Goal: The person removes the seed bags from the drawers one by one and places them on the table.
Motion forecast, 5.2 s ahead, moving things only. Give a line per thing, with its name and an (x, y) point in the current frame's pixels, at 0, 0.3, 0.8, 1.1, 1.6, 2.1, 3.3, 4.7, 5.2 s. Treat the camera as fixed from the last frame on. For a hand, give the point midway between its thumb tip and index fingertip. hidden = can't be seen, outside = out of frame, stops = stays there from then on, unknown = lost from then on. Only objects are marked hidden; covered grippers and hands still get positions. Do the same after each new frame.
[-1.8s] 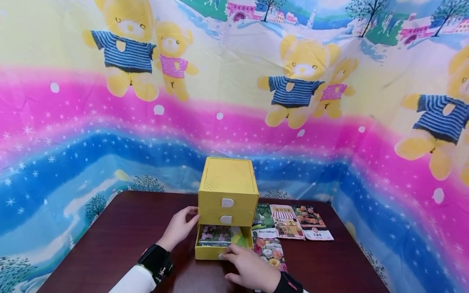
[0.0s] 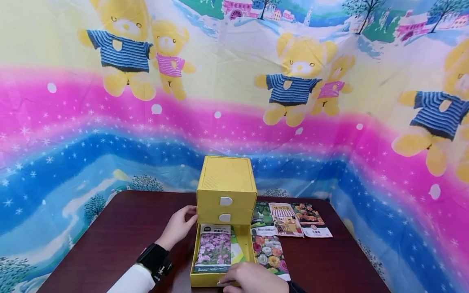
purple flower seed bag: (214, 248) (214, 248) (214, 248) (213, 247) (214, 248) (214, 247) (214, 245) (215, 245) (219, 236)
right hand: (221, 289) (223, 270) (224, 268) (223, 266) (220, 271) (221, 268) (223, 270) (227, 255) (230, 240)

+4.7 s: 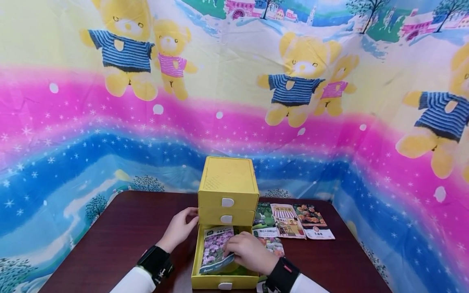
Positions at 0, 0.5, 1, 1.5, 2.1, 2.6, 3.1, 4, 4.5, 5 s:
purple flower seed bag: (217, 250) (222, 242) (245, 233) (279, 223) (306, 234) (310, 247) (312, 256) (307, 265) stops
right hand: (228, 257) (232, 241) (256, 229) (294, 221) (319, 231) (325, 246) (328, 262) (324, 277) (320, 286) (315, 284)

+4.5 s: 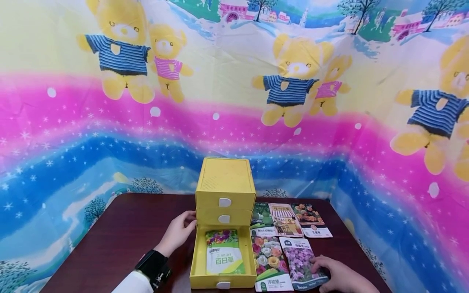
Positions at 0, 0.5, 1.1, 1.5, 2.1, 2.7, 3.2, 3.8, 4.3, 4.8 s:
green and white zinnia seed bag: (224, 252) (224, 252) (224, 252) (224, 252) (224, 252) (223, 252) (221, 251) (220, 250) (220, 249) (222, 243)
right hand: (317, 283) (313, 281) (301, 261) (270, 251) (239, 262) (230, 270) (228, 268) (230, 267) (231, 259) (234, 249)

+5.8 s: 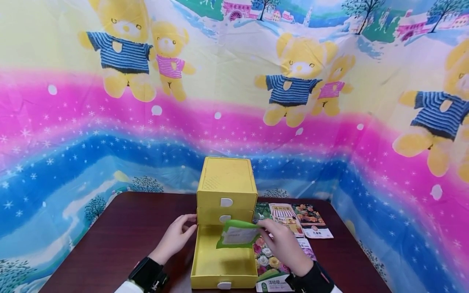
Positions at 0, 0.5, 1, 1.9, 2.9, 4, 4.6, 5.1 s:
green and white zinnia seed bag: (239, 234) (272, 221) (303, 227) (332, 245) (334, 260) (333, 263) stops
right hand: (257, 231) (290, 219) (321, 226) (356, 249) (355, 279) (347, 286) unknown

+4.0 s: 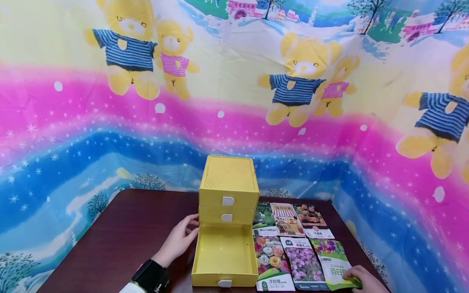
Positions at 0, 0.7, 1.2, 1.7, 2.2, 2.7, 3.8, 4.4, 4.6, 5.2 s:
left hand: (199, 223) (199, 222) (199, 222) (199, 222) (199, 222) (199, 223) (198, 249) (198, 256) (198, 254) (198, 246)

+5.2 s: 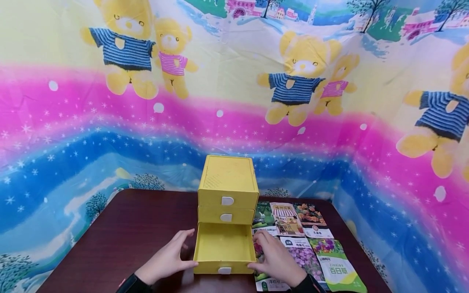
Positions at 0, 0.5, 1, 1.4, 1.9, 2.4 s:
yellow drawer with white handle: (225, 251) (225, 245) (225, 239) (225, 235) (225, 232) (225, 231)
left hand: (197, 247) (199, 237) (199, 227) (199, 222) (200, 218) (201, 216)
right hand: (249, 253) (250, 241) (250, 230) (250, 224) (250, 220) (249, 219)

